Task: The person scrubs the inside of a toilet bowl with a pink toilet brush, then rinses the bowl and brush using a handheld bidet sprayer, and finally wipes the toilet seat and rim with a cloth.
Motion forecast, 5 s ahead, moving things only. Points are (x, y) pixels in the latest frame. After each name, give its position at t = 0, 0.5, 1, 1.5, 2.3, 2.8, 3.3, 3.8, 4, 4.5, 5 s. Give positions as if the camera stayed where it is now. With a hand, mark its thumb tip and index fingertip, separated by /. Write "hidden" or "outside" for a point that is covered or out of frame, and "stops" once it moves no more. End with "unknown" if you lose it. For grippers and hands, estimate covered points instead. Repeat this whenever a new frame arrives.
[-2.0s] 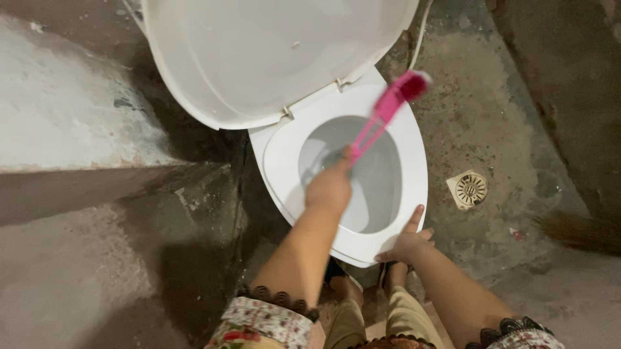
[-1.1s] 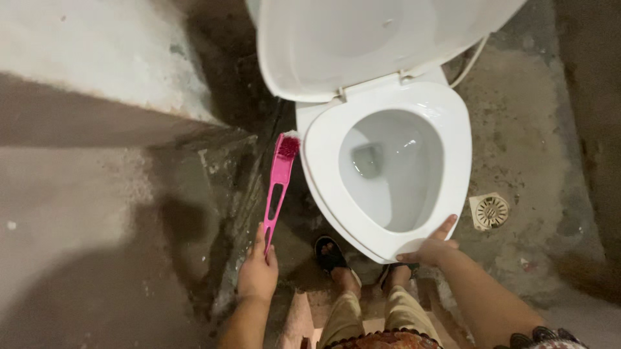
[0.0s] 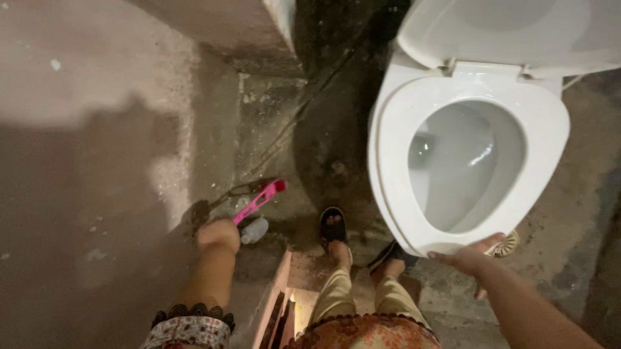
pink toilet brush: (247, 208) (213, 239) (213, 250) stops
white toilet lid: (514, 31) (514, 31) (514, 31) (514, 31) (514, 31) (514, 31) (514, 31) (519, 102) (538, 126) (507, 168) (509, 164)
white handheld bidet sprayer: hidden hidden hidden hidden hidden hidden hidden outside outside (608, 13) outside
left hand: (225, 227)/(223, 232) (205, 247)/(201, 244) (261, 227)/(257, 213) (428, 214)/(377, 161) (438, 215)/(373, 164) (419, 212)/(374, 171) outside outside outside outside/(549, 256) outside/(543, 256)
right hand: (434, 247)/(482, 242) (435, 253)/(485, 246) (432, 254)/(466, 247) (425, 254)/(472, 223) (483, 234)/(534, 211) outside outside outside outside/(598, 73) (546, 69)/(543, 56) outside

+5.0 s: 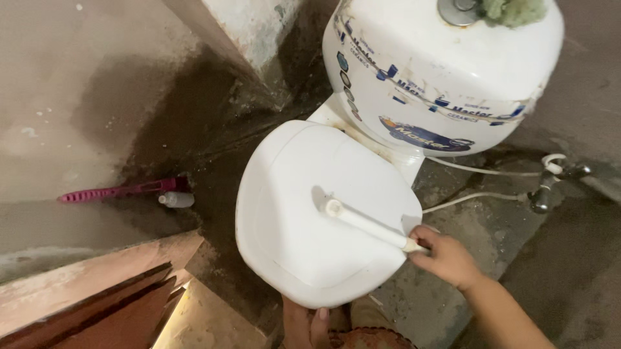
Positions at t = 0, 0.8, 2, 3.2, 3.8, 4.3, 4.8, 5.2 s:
white toilet lid: (326, 213) (350, 183) (399, 124) stops
white handheld bidet sprayer: (371, 225) (469, 290) (395, 262) (366, 254) (318, 256) (401, 312) (408, 337) (344, 342)
left hand: (317, 301)/(293, 269) (362, 261)/(343, 208) (380, 168)/(382, 162) (357, 183)/(369, 182) (337, 225)/(340, 227) (409, 282)/(395, 273) (401, 291)/(390, 290) (350, 299)/(339, 300)
right hand: (408, 257)/(408, 245) (458, 298)/(449, 276) (399, 259)/(409, 262) (380, 253)/(395, 260) (391, 225)/(390, 216) (406, 191)/(398, 197) (427, 210)/(413, 221) (500, 250)/(463, 248)

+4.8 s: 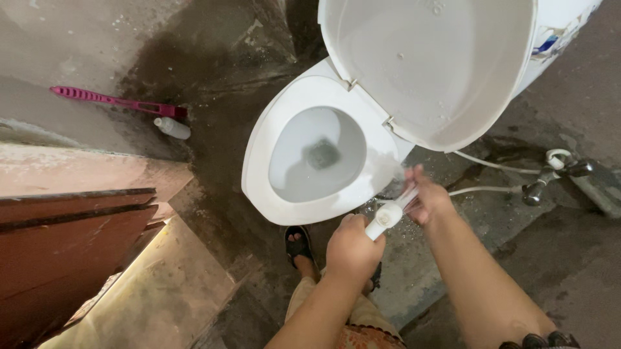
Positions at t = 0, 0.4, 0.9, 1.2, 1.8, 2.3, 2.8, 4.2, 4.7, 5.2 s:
white toilet lid: (427, 60) (427, 60) (427, 60) (427, 60) (427, 60) (427, 60) (427, 60) (427, 60) (413, 56) (352, 73)
white handheld bidet sprayer: (379, 224) (324, 221) (277, 245) (265, 276) (270, 317) (234, 320) (221, 310) (218, 252) (349, 137) (451, 105)
left hand: (378, 232)/(367, 230) (326, 230)/(315, 230) (282, 259)/(269, 258) (269, 289)/(255, 283) (250, 333)/(246, 326) (222, 336)/(213, 331) (214, 331)/(205, 325) (221, 272)/(210, 264) (369, 164)/(334, 167) (451, 150)/(414, 149)
right hand: (422, 166)/(406, 174) (483, 220)/(447, 215) (607, 321)/(590, 326) outside/(612, 295) (504, 264)/(477, 233) (449, 286)/(428, 250) (439, 295)/(423, 261) (540, 263)/(530, 217) (541, 37)/outside (421, 126)/(408, 88)

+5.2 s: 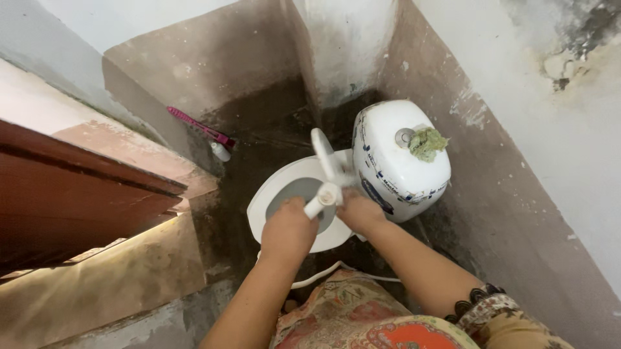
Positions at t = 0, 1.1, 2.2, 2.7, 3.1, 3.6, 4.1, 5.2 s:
white toilet lid: (332, 170) (323, 182) (314, 194) (319, 189) (325, 186) (325, 184) (323, 184) (344, 172)
white handheld bidet sprayer: (318, 204) (312, 194) (284, 180) (308, 171) (320, 178) (314, 188) (325, 200) (238, 190)
left hand: (312, 216)/(304, 212) (309, 204)/(300, 204) (278, 194)/(269, 189) (311, 179)/(296, 181) (324, 190)/(310, 191) (320, 204)/(307, 199) (331, 206)/(314, 213) (239, 202)/(234, 202)
right hand: (338, 210)/(342, 191) (326, 220)/(327, 197) (297, 235)/(297, 206) (309, 231)/(308, 202) (319, 228)/(320, 199) (317, 228)/(318, 198) (320, 228)/(322, 218) (381, 196)/(386, 158)

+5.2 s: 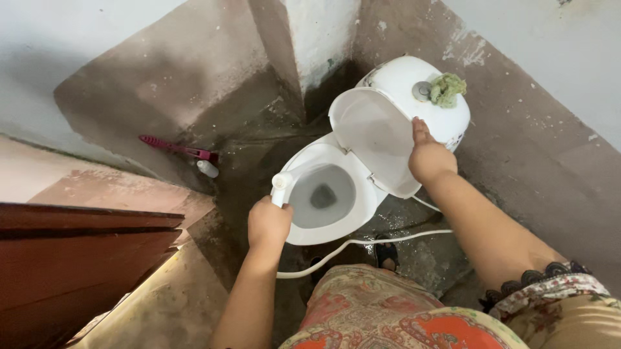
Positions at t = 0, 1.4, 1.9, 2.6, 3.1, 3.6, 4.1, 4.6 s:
white handheld bidet sprayer: (279, 192) (273, 206) (280, 201) (360, 163) (424, 111) (441, 118) (432, 123) (401, 143)
green mesh scrubber: (447, 89) (447, 89) (447, 89) (447, 89) (430, 89) (449, 97) (446, 96) (426, 80)
left hand: (286, 204)/(278, 206) (278, 221)/(273, 219) (290, 213)/(282, 214) (368, 175)/(357, 176) (432, 123)/(418, 123) (443, 132)/(430, 133) (438, 137)/(425, 138) (414, 152)/(401, 155)
right hand: (426, 152)/(418, 114) (422, 162)/(417, 118) (422, 170)/(416, 127) (405, 146)/(407, 121) (428, 104)/(420, 87) (461, 89)/(457, 76) (453, 91)/(452, 80) (420, 89)/(423, 70)

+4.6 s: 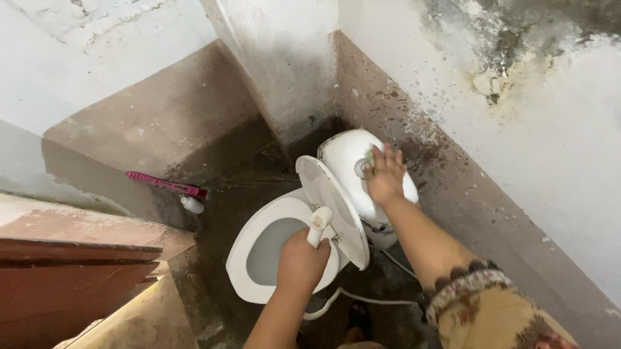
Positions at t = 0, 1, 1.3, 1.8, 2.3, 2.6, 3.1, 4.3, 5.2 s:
white handheld bidet sprayer: (317, 228) (368, 224) (406, 197) (462, 286) (480, 291) (481, 288) (480, 288) hidden hidden
green mesh scrubber: (373, 158) (373, 178) (370, 180) (379, 183) (387, 186) (392, 188) hidden hidden hidden
left hand: (327, 240)/(318, 240) (371, 186)/(365, 189) (410, 208)/(398, 183) (391, 208)/(394, 172) (391, 210)/(393, 175) (388, 203)/(392, 175) (371, 197)/(388, 171) (352, 166)/(360, 152) (356, 166)/(359, 155)
right hand: (366, 165)/(374, 146) (397, 201)/(378, 193) (408, 239)/(409, 230) (477, 314)/(481, 322) (500, 324)/(508, 316) (497, 315)/(507, 306) (461, 293)/(465, 275) (362, 211)/(369, 170) (361, 210)/(369, 167)

